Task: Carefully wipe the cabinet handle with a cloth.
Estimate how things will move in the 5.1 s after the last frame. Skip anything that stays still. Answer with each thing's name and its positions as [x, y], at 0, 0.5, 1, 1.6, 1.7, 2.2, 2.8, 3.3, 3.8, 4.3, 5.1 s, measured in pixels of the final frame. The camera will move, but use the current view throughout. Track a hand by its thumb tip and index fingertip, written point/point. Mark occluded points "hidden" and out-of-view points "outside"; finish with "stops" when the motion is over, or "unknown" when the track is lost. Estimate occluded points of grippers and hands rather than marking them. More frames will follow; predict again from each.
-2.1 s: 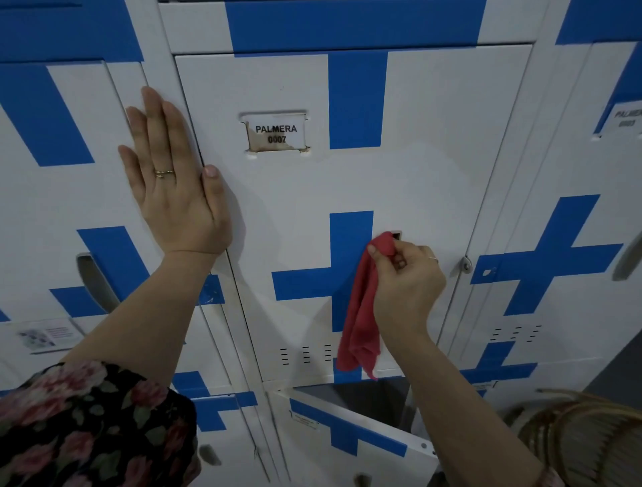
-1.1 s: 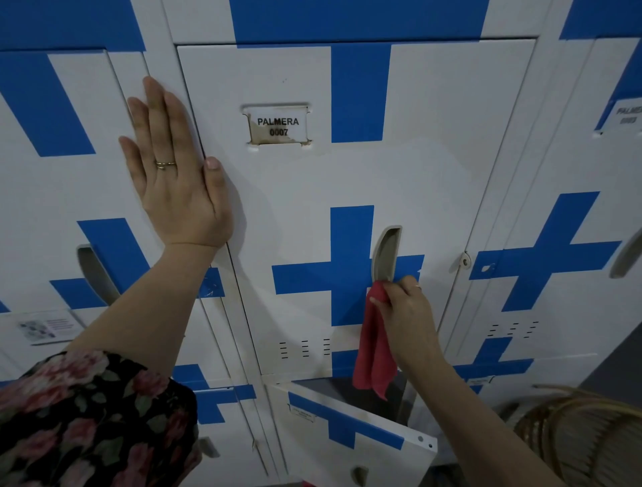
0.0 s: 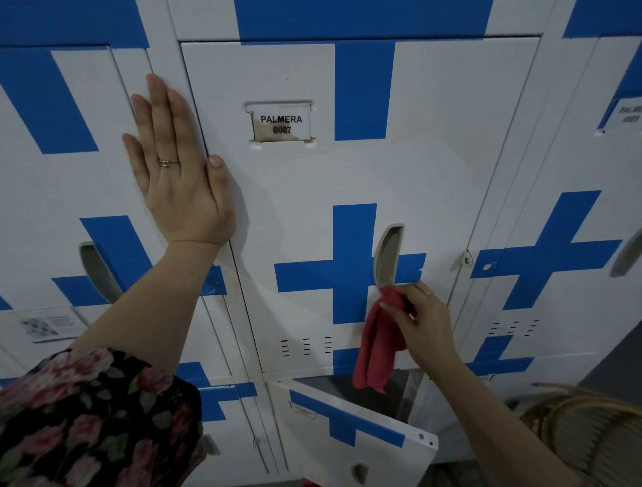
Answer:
red cleaning cloth: [379, 339] [368, 346] [369, 343] [373, 343] [375, 345] [372, 343] [371, 343] [357, 338] [357, 342] [357, 333] [369, 304]
right hand: [384, 302]/[385, 290] [371, 287]/[378, 272] [377, 297]/[382, 290] [382, 298]/[384, 286] [385, 300]/[385, 287] [377, 287]/[380, 275] [374, 283]/[379, 276] [375, 275]/[377, 271] [375, 277]/[378, 272] [374, 269]/[377, 267] [382, 232]/[383, 235]

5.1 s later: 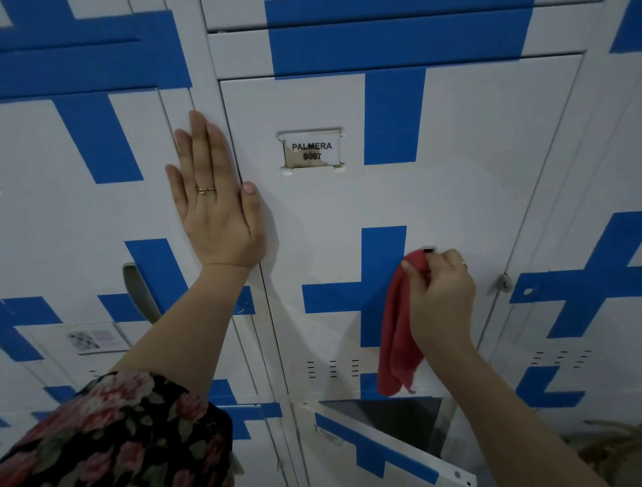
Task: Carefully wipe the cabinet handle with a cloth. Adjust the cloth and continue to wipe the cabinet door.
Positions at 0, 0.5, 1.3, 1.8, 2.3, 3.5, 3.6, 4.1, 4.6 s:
red cleaning cloth: [399, 329] [394, 345] [398, 330] [396, 330] [401, 365] [445, 357] [440, 365] [427, 390] [452, 396]
left hand: [241, 173]/[201, 123] [241, 175]/[202, 123] [243, 174]/[201, 124] [244, 174]/[202, 125] [243, 174]/[200, 124] [444, 377]/[429, 347] [429, 359]/[427, 342] [441, 325]/[451, 339] [453, 331]/[468, 338]
right hand: [413, 255]/[414, 257] [407, 275]/[407, 280] [408, 259]/[410, 263] [409, 261]/[412, 264] [405, 304]/[407, 298] [444, 267]/[445, 273] [448, 276]/[451, 275] [446, 354]/[447, 332] [476, 322]/[470, 329]

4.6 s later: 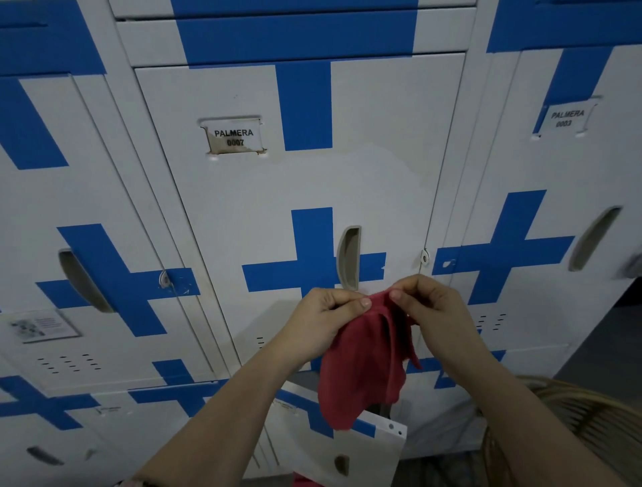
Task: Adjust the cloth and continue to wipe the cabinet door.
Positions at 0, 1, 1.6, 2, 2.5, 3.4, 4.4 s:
red cleaning cloth: [367, 353] [400, 313] [401, 278] [401, 276] [403, 275] [401, 278] [398, 292]
left hand: [370, 298]/[383, 304] [344, 241]/[355, 246] [360, 243]/[349, 249] [361, 239]/[353, 235] [372, 241]/[358, 231] [366, 237]/[355, 225] [361, 287]/[353, 278]
right hand: [391, 290]/[384, 296] [447, 237]/[437, 240] [413, 226]/[448, 189] [408, 224]/[443, 198] [411, 224]/[458, 191] [404, 223]/[447, 186] [398, 234]/[435, 193]

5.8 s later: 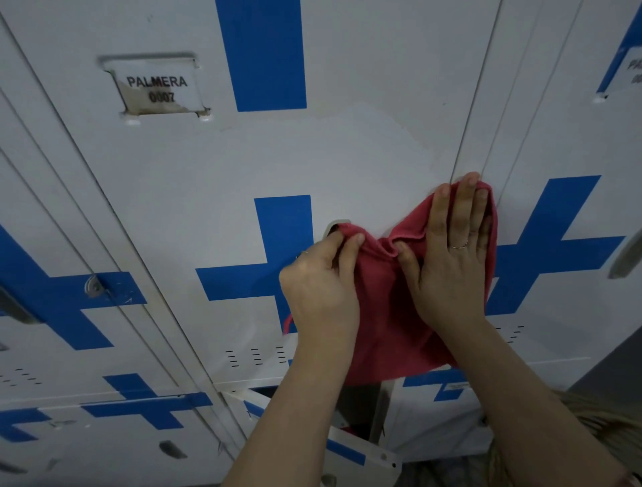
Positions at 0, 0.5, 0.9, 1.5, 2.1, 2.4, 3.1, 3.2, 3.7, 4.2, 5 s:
red cleaning cloth: [391, 299] [396, 295] [402, 287] [397, 304] [391, 306] stops
left hand: [356, 231]/[347, 227] [356, 234]/[341, 221] [359, 232]/[345, 222] [364, 261]/[352, 268] [356, 239]/[344, 233] [356, 256]/[344, 250] [357, 230]/[346, 224] [358, 242]/[346, 236] [353, 268]/[346, 262] [352, 258]/[345, 255] [354, 242]/[342, 235]
right hand: [399, 229]/[452, 178] [399, 230]/[452, 175] [399, 231]/[450, 178] [400, 232]/[448, 179] [397, 237]/[446, 184] [397, 236]/[446, 183] [396, 238]/[446, 183] [396, 237]/[447, 184] [398, 237]/[444, 184] [398, 236]/[444, 185] [399, 236]/[444, 189]

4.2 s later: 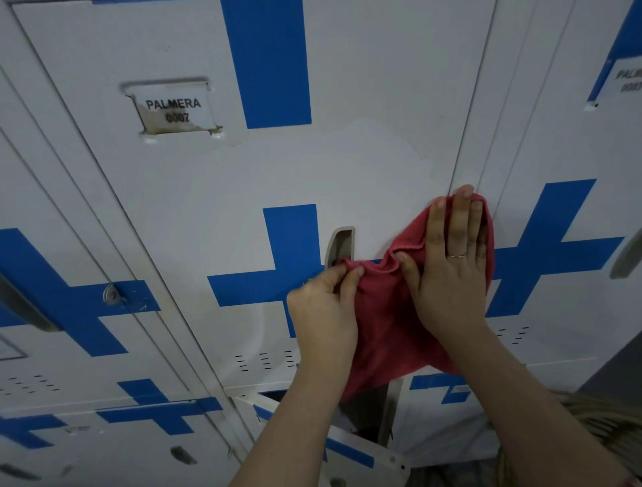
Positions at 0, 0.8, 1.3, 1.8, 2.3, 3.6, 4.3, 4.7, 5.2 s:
red cleaning cloth: [393, 306] [393, 308] [392, 313] [391, 314] [360, 324] [329, 370] [331, 372] [345, 378] [331, 374]
left hand: [357, 263]/[350, 260] [359, 248]/[347, 241] [359, 252]/[348, 243] [358, 271]/[350, 264] [320, 286]/[315, 275] [124, 156]/[43, 93] [120, 158]/[54, 97] stops
right hand: [401, 241]/[444, 191] [401, 241]/[444, 195] [410, 252]/[450, 213] [412, 254]/[420, 223] [380, 270]/[373, 239] [329, 306]/[342, 291] [349, 319]/[351, 297] [370, 321]/[366, 309] [339, 320]/[345, 303]

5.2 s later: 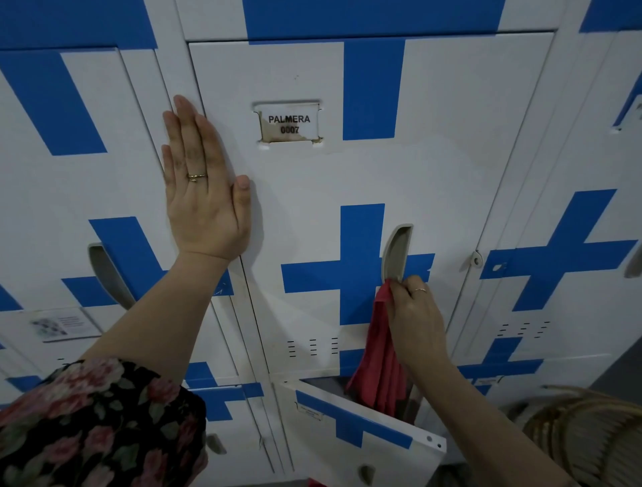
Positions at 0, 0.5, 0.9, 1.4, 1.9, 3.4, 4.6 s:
red cleaning cloth: [379, 356] [401, 337] [408, 292] [387, 305] [373, 296] [357, 295] [385, 299]
left hand: [239, 161]/[188, 109] [238, 161]/[190, 109] [236, 162]/[189, 112] [235, 164]/[188, 111] [235, 164]/[188, 111] [235, 164]/[190, 111] [228, 165]/[175, 119]
right hand: [385, 310]/[390, 294] [426, 251]/[418, 252] [412, 229]/[411, 195] [362, 240]/[363, 203] [335, 222]/[363, 176] [333, 229]/[363, 179] [378, 225]/[445, 194]

